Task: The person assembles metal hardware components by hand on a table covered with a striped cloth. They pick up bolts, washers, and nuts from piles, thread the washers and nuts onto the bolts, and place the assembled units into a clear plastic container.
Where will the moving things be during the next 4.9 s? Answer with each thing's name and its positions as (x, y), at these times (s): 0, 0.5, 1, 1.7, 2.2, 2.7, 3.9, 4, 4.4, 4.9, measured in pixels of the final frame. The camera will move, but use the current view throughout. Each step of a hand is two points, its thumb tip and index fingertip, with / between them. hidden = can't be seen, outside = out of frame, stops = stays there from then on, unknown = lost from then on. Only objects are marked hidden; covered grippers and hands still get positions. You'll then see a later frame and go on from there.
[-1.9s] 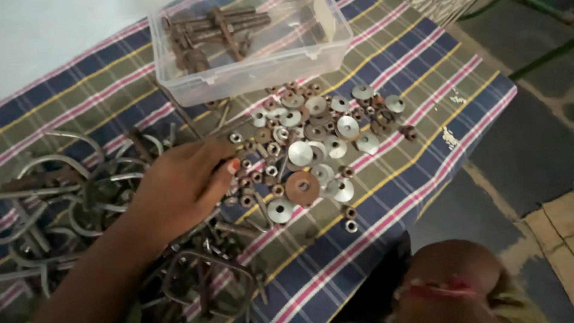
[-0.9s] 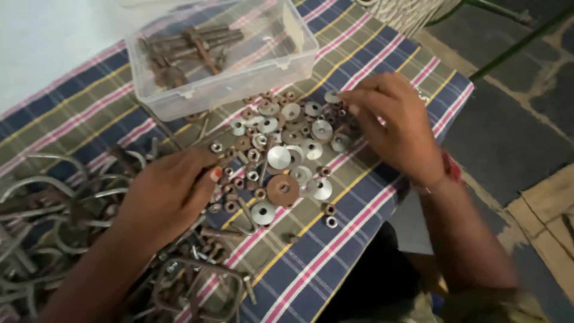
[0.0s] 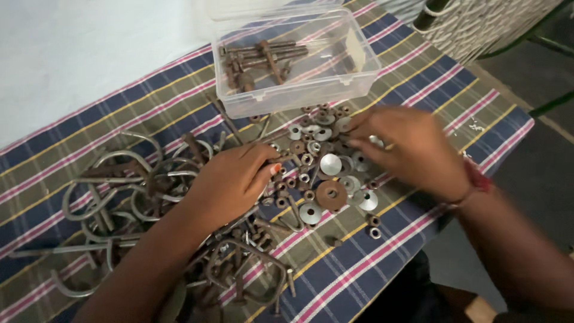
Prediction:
rusty hex nut: (346, 137) (278, 147) (269, 157) (273, 146) (271, 149) (268, 148) (272, 156) stops
left hand: (273, 169)/(271, 159) (250, 162)/(254, 147) (255, 167)/(257, 153) (250, 162)/(253, 145) (248, 162)/(252, 144) (254, 161)/(252, 148) (267, 173)/(255, 152) (266, 176)/(256, 148) (268, 174)/(260, 152) (263, 164)/(259, 152)
right hand: (350, 143)/(356, 139) (273, 156)/(278, 136) (275, 165)/(278, 149) (272, 159)/(266, 139) (281, 164)/(273, 139) (277, 164)/(272, 136) (277, 165)/(272, 145) stops

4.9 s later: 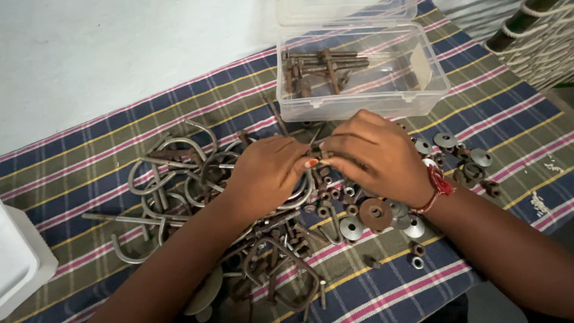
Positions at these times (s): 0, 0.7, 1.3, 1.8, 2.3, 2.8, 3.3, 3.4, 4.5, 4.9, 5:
left hand: (312, 162)/(310, 149) (315, 167)/(310, 154) (310, 166)/(310, 151) (310, 167)/(314, 154) (314, 168)/(312, 156) (313, 169)/(310, 157) (318, 168)/(316, 149) (319, 169)/(315, 155) (325, 182)/(313, 162) stops
right hand: (328, 165)/(328, 146) (327, 168)/(328, 147) (328, 169)/(330, 149) (327, 166)/(332, 155) (328, 173)/(329, 157) (327, 171)/(331, 158) (330, 159)/(337, 163) (329, 162)/(338, 161) (326, 172)/(343, 169) (327, 169)/(341, 165) (328, 168)/(340, 164)

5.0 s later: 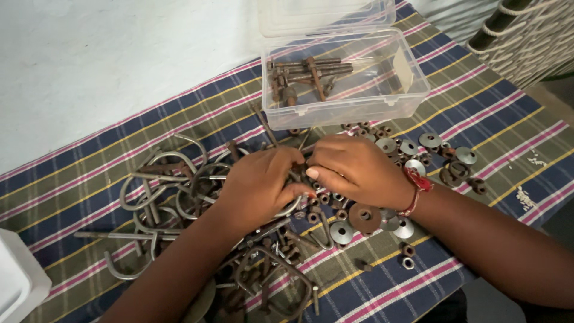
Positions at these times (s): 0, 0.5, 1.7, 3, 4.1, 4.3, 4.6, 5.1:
short rusty bolt: (299, 170) (298, 170) (310, 164) (302, 160) (319, 142) (331, 90) hidden hidden
rusty hex nut: hidden hidden hidden (305, 160) (327, 137) (334, 86) hidden hidden
left hand: (311, 192)/(296, 165) (313, 190)/(298, 159) (299, 187)/(302, 180) (297, 166)/(297, 158) (302, 168)/(306, 157) (306, 171)/(308, 161) (285, 153)/(290, 146) (278, 158)/(279, 149)
right hand: (310, 174)/(323, 169) (309, 177)/(321, 170) (315, 177)/(325, 180) (312, 173)/(311, 153) (331, 129)/(337, 117) (334, 105)/(340, 84) (320, 128)/(309, 106) (331, 134)/(325, 117)

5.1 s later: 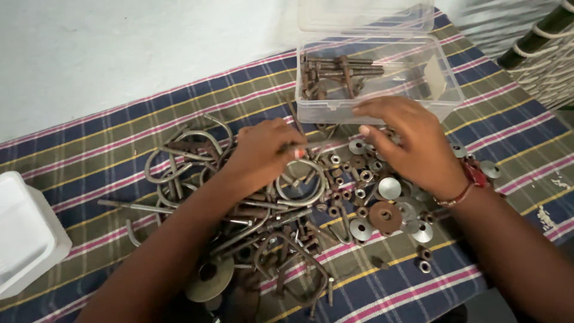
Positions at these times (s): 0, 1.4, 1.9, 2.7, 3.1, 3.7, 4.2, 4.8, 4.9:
long dark threaded bolt: (316, 144) (321, 126) hidden hidden hidden hidden hidden hidden hidden
left hand: (301, 151)/(303, 142) (289, 149)/(300, 128) (288, 145)/(298, 134) (304, 150)/(310, 133) (327, 177)/(351, 188) (312, 177)/(328, 166) (311, 182)/(325, 174) stops
right hand: (361, 132)/(358, 114) (332, 178)/(320, 163) (342, 181)/(341, 166) (361, 156)/(359, 147) (347, 170)/(338, 160) (379, 147)/(378, 136) (401, 143)/(390, 136) (390, 158)/(382, 153) (395, 142)/(385, 135)

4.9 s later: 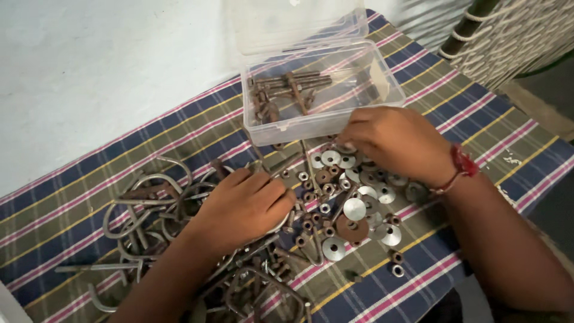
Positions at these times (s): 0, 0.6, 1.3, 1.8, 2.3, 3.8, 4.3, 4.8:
small brown hex nut: hidden (330, 153) (302, 183) (301, 179) (296, 186) hidden hidden hidden
small brown hex nut: hidden hidden hidden hidden hidden (355, 140) (324, 162) (301, 181)
left hand: (275, 206)/(288, 196) (272, 194)/(281, 179) (278, 194)/(277, 175) (272, 195)/(278, 178) (274, 201)/(279, 186) (279, 190)/(271, 179) (279, 193)/(274, 177) (282, 196)/(274, 185)
right hand: (350, 150)/(339, 144) (336, 158)/(331, 150) (303, 195)/(304, 177) (304, 190)/(305, 173) (298, 198)/(298, 181) (359, 143)/(358, 137) (329, 172)/(325, 154) (308, 191)/(304, 175)

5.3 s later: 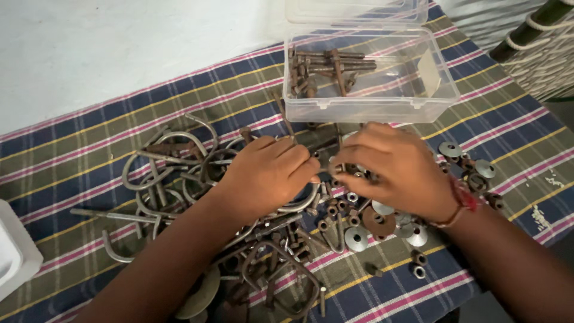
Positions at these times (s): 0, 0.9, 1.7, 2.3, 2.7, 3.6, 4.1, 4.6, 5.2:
small brown hex nut: hidden hidden hidden (417, 146) (415, 148) (342, 172) (337, 172) hidden hidden
right hand: (342, 179)/(345, 161) (422, 140)/(415, 129) (396, 150)/(397, 144) (424, 158)/(430, 149) (421, 161)/(417, 154) (347, 184)/(364, 168) (335, 190)/(348, 172) (386, 168)/(397, 145) (374, 174)/(371, 163)

